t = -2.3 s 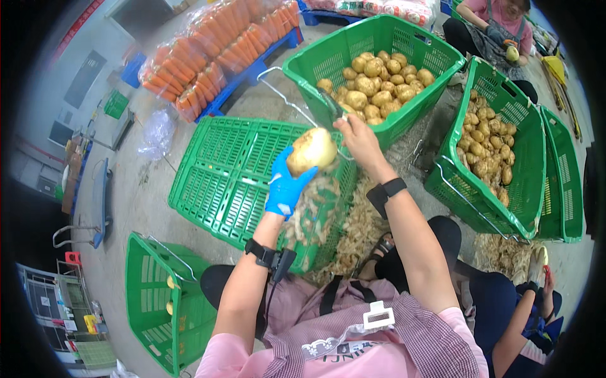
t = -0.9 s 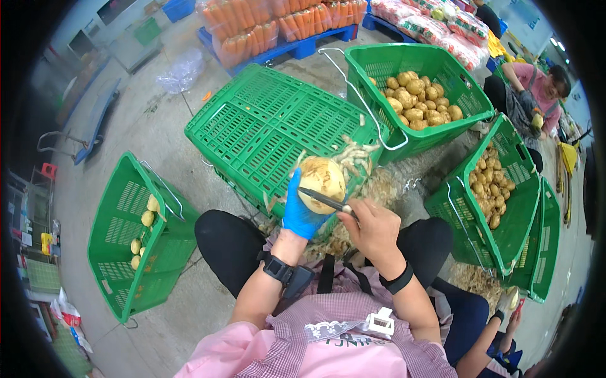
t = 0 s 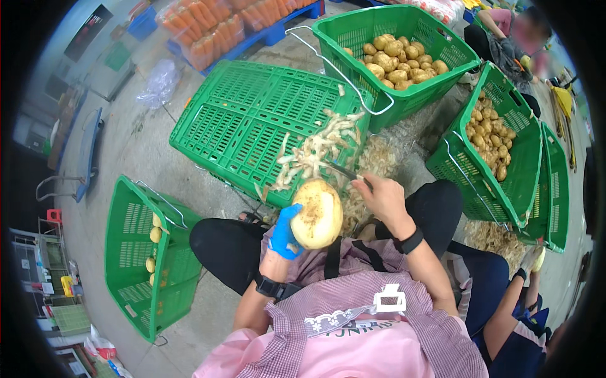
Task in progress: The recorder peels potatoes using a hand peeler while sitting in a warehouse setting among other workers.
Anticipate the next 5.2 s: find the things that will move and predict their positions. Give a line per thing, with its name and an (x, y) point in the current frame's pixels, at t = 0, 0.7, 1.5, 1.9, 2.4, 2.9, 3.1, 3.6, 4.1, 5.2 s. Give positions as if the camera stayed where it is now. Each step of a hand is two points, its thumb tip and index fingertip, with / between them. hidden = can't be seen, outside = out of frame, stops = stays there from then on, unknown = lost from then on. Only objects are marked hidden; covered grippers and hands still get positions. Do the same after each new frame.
large pale peeled potato: (316, 215) (305, 224) (308, 215) (311, 216) (309, 219) (304, 207) (293, 200) (290, 203) (299, 210) (300, 202)
metal hand peeler: (345, 173) (344, 187) (314, 220) (336, 189) (313, 237) (331, 184) (328, 185) (294, 211) (335, 183) (315, 196)
left hand: (300, 199)/(317, 191) (286, 204)/(309, 198) (289, 204)/(314, 197) (293, 211)/(315, 207) (287, 219)/(313, 208) (284, 202)/(299, 196) (300, 216)/(274, 187) (308, 220)/(275, 191) (311, 232)/(278, 198) (310, 224)/(282, 185)
right hand: (355, 182)/(370, 186) (354, 193)/(366, 195) (333, 223)/(349, 222) (344, 196)/(357, 196) (330, 242)/(347, 236) (342, 193)/(353, 194) (336, 194)/(346, 194) (315, 217)/(326, 215) (343, 193)/(354, 195) (330, 206)/(339, 204)

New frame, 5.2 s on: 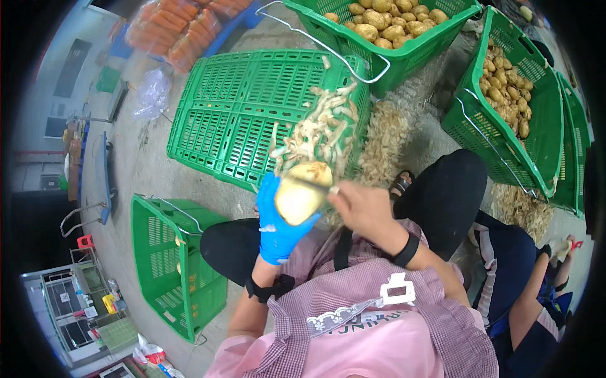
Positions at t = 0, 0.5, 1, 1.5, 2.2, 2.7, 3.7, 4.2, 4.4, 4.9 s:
large pale peeled potato: (303, 192) (307, 186) (305, 179) (300, 180) (311, 181) (328, 188) (309, 178) (307, 175) (302, 176) (311, 163)
metal hand peeler: (314, 186) (315, 190) (342, 150) (313, 171) (345, 158) (342, 167) (313, 185) (339, 151) (324, 155) (346, 141)
left hand: (318, 213)/(282, 178) (316, 202)/(286, 177) (316, 189)/(289, 168) (313, 194)/(281, 171) (325, 194)/(285, 165) (348, 203)/(316, 177) (329, 197)/(287, 168) (325, 195)/(285, 161) (322, 194)/(282, 164) (327, 182)/(292, 147)
right hand: (331, 195)/(343, 190) (335, 194)/(352, 194) (353, 159)/(365, 164) (332, 179)/(347, 178) (357, 167)/(371, 170) (355, 176)/(368, 179) (333, 193)/(349, 189) (349, 154)/(360, 156) (337, 165)/(348, 167) (360, 149)/(365, 149)

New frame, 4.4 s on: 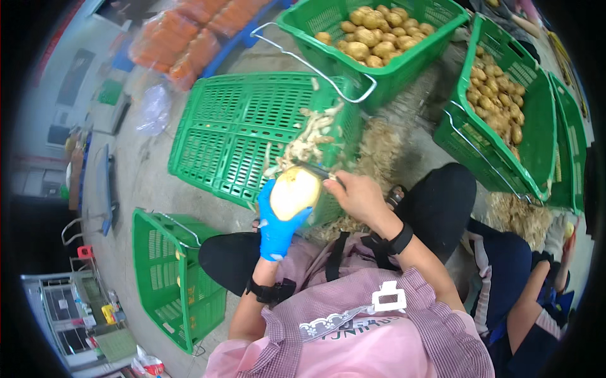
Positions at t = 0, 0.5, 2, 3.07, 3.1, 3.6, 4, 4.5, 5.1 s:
large pale peeled potato: (295, 192) (304, 179) (303, 148) (296, 186) (295, 186) (304, 193) (301, 200) (303, 197) (311, 202)
metal hand peeler: (316, 171) (338, 157) (334, 137) (297, 192) (303, 185) (338, 161) (337, 163) (309, 200) (349, 166)
left hand: (314, 210)/(277, 180) (320, 197)/(285, 164) (321, 166)/(297, 136) (311, 204)/(284, 173) (312, 204)/(285, 172) (320, 214)/(293, 176) (317, 220)/(284, 185) (321, 217)/(288, 185) (324, 220)/(290, 190)
right hand: (329, 182)/(340, 183) (352, 165)/(356, 165) (344, 151)/(344, 152) (324, 190)/(340, 187) (319, 194)/(335, 191) (348, 172)/(361, 174) (341, 176)/(357, 179) (325, 209)/(341, 205) (352, 178)/(367, 181)

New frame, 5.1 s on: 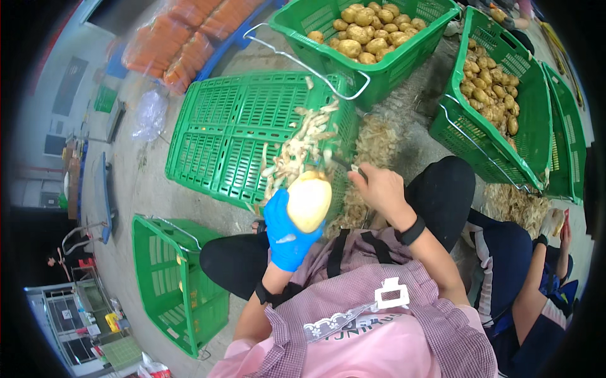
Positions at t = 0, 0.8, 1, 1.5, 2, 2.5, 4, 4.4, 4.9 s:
large pale peeled potato: (309, 201) (301, 212) (305, 212) (314, 209) (299, 208) (282, 205) (280, 206) (285, 197) (298, 169)
metal hand peeler: (344, 163) (323, 181) (314, 202) (341, 175) (323, 188) (304, 182) (309, 176) (328, 157) (320, 139)
left hand: (323, 218)/(288, 190) (307, 233)/(282, 201) (311, 232)/(288, 201) (319, 229)/(297, 203) (310, 230)/(280, 199) (301, 223)/(268, 191) (299, 229)/(263, 194) (304, 218)/(267, 182) (324, 183)/(277, 148)
right hand: (348, 175)/(362, 178) (338, 190)/(354, 190) (336, 209)/(352, 209) (352, 178)/(367, 182) (339, 196)/(350, 198) (319, 192)/(332, 196) (323, 184)/(338, 186) (336, 163)/(349, 166) (328, 155)/(329, 155)

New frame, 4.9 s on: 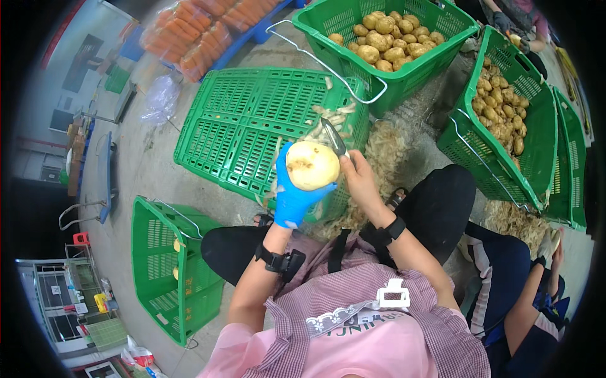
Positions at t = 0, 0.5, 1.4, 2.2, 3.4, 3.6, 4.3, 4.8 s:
large pale peeled potato: (312, 165) (317, 181) (298, 183) (305, 190) (287, 185) (292, 180) (297, 181) (299, 202)
metal hand peeler: (335, 139) (339, 160) (326, 173) (323, 149) (314, 168) (308, 169) (332, 151) (309, 180)
left hand: (337, 182)/(294, 143) (329, 203)/(305, 155) (313, 211)/(293, 160) (320, 212)/(292, 166) (303, 213)/(280, 163) (312, 202)/(277, 155) (318, 196)/(288, 159) (295, 209)/(297, 182)
right hand: (342, 155)/(342, 155) (352, 176)/(353, 176) (345, 183)/(346, 185) (333, 160)/(343, 163) (332, 178)/(335, 187) (326, 181)/(330, 190) (342, 163)/(354, 165) (329, 180)/(342, 178)

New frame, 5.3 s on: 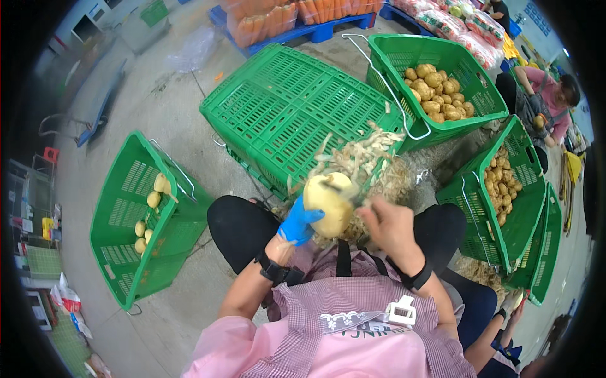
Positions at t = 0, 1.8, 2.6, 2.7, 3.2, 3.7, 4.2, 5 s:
metal hand peeler: (346, 194) (479, 177) (481, 211) (480, 214) (481, 214) (467, 189) (466, 171) (352, 207)
large brown-skinned potato: hidden hidden hidden hidden hidden (429, 95) (350, 190) (321, 219)
left hand: (324, 212)/(333, 182) (415, 79)/(420, 60) (400, 125)/(398, 117) (392, 129)/(392, 121) (376, 126)/(387, 120) (426, 105)/(433, 83) (352, 168)/(356, 170) (307, 210)/(327, 209)
right hand: (362, 207)/(373, 207) (480, 185)/(485, 183) (478, 214)/(482, 212) (477, 217)/(481, 214) (479, 210)/(481, 207) (469, 200)/(474, 197) (468, 187)/(471, 186) (363, 219)/(368, 214)

